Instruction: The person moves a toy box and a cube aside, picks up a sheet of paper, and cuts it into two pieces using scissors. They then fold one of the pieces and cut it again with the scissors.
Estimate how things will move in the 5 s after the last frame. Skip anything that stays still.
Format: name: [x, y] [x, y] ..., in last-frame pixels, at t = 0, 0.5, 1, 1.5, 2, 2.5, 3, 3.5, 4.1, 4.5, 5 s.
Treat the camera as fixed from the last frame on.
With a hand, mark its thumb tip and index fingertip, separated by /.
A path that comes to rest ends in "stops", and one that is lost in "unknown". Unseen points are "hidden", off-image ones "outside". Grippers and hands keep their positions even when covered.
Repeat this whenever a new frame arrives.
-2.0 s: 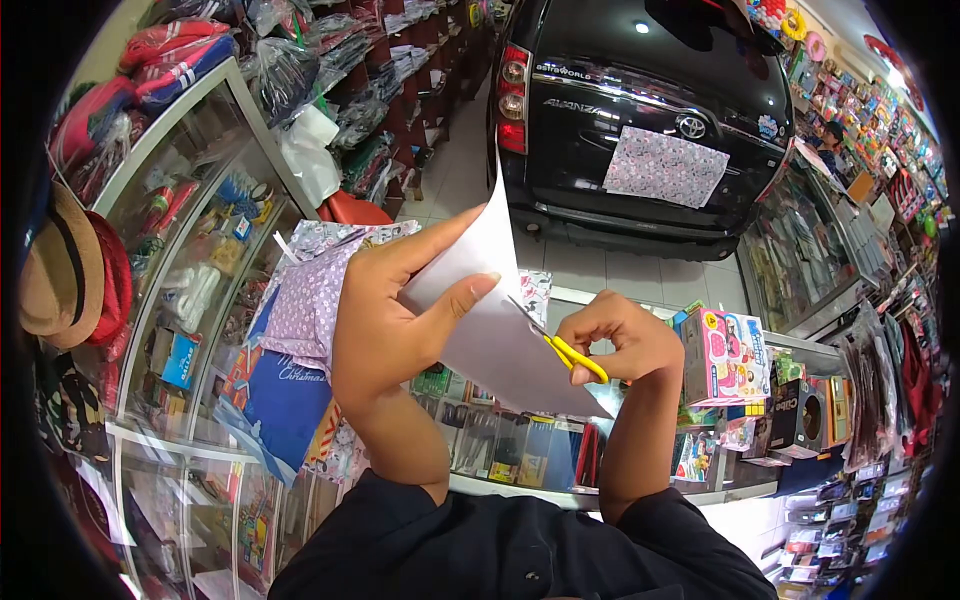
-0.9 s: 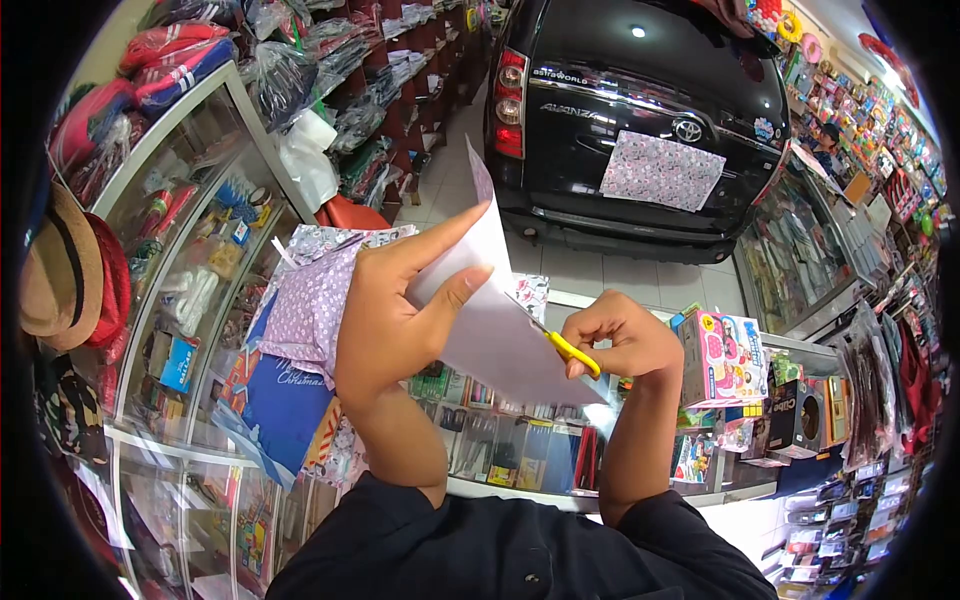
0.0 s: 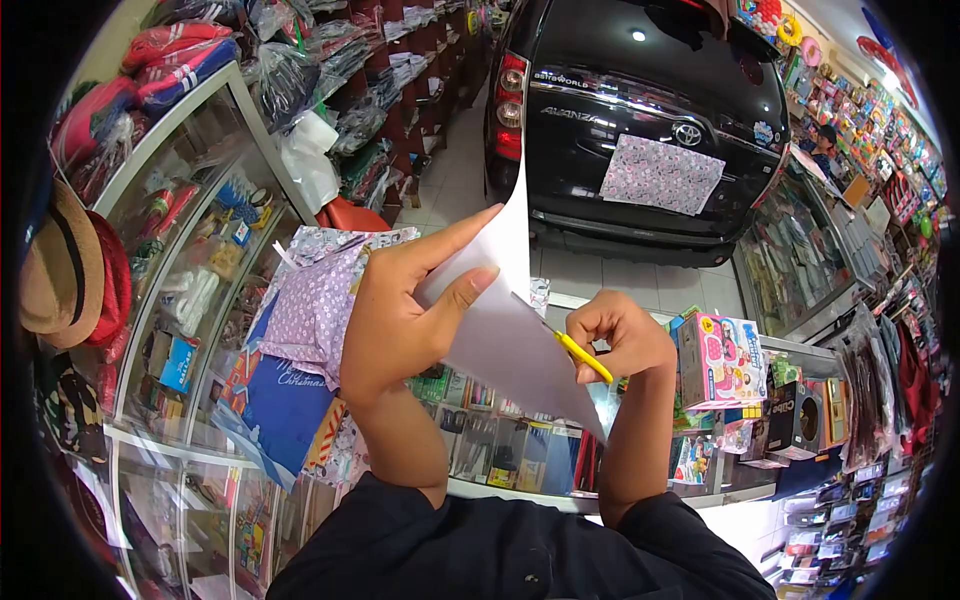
purple floral paper piece with white back: [510, 228] [514, 210] [541, 209] [518, 212] [517, 220] [508, 233] [514, 234] [533, 222] [519, 214] [513, 231] [527, 233]
purple floral paper piece with white back: [507, 351] [504, 328] [506, 323] [509, 324] [499, 323] [504, 342] [505, 343] [523, 343] [528, 368] [508, 347] [523, 337]
left hand: [493, 273]/[492, 209] [497, 273]/[494, 207] [502, 275]/[502, 211] [505, 275]/[507, 211] [494, 275]/[496, 211] [495, 278]/[494, 216] [483, 283]/[497, 217] [521, 290]/[520, 220] [515, 298]/[509, 218] [505, 304]/[502, 221] [513, 318]/[522, 228]

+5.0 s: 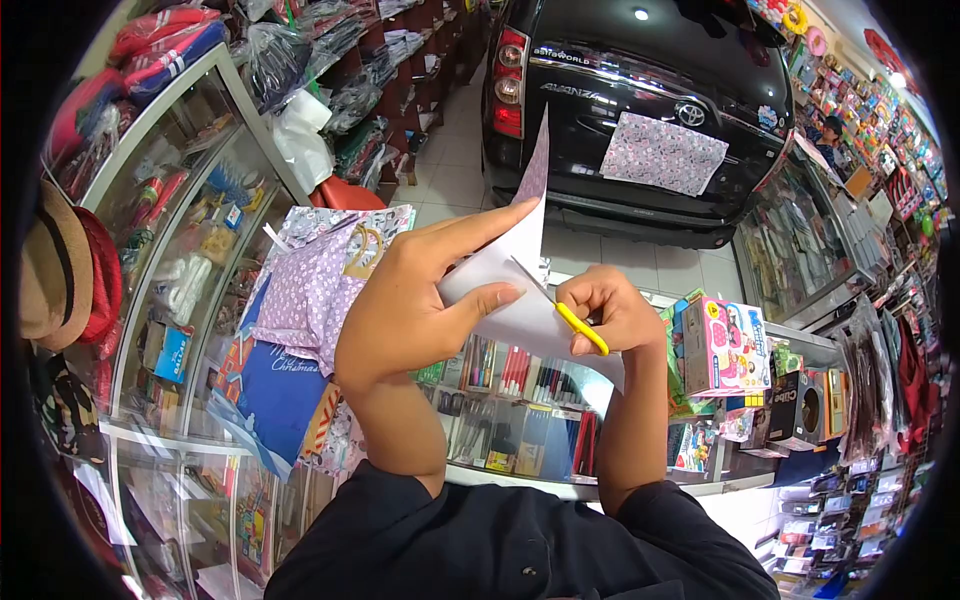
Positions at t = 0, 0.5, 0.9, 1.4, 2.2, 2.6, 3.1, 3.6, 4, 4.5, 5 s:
yellow-handled scissors: [562, 309] [557, 305] [553, 310] [558, 309] [561, 312] [563, 311] [571, 316] [571, 312] [567, 313] [633, 331] [567, 248]
purple floral paper piece with white back: [530, 210] [530, 206] [539, 224] [539, 228] [543, 213] [536, 205] [558, 237] [562, 242] [549, 240] [550, 256] [514, 261]
purple floral paper piece with white back: [525, 322] [522, 335] [516, 331] [517, 330] [517, 330] [518, 325] [526, 327] [522, 335] [511, 335] [490, 339] [488, 360]
left hand: [514, 302]/[524, 205] [523, 286]/[525, 201] [517, 296]/[530, 217] [518, 299]/[534, 213] [518, 311]/[544, 220] [516, 313]/[547, 222] [526, 322]/[558, 227] [530, 321]/[563, 225] [522, 311]/[553, 215] [514, 300]/[540, 253] [516, 321]/[528, 277]
right hand: [558, 354]/[590, 333] [552, 349]/[585, 336] [556, 364]/[588, 337] [555, 358]/[589, 337] [561, 364]/[588, 341] [565, 369]/[598, 335] [571, 365]/[597, 347] [574, 364]/[599, 346] [568, 358]/[591, 346] [626, 338]/[639, 337] [551, 259]/[559, 258]

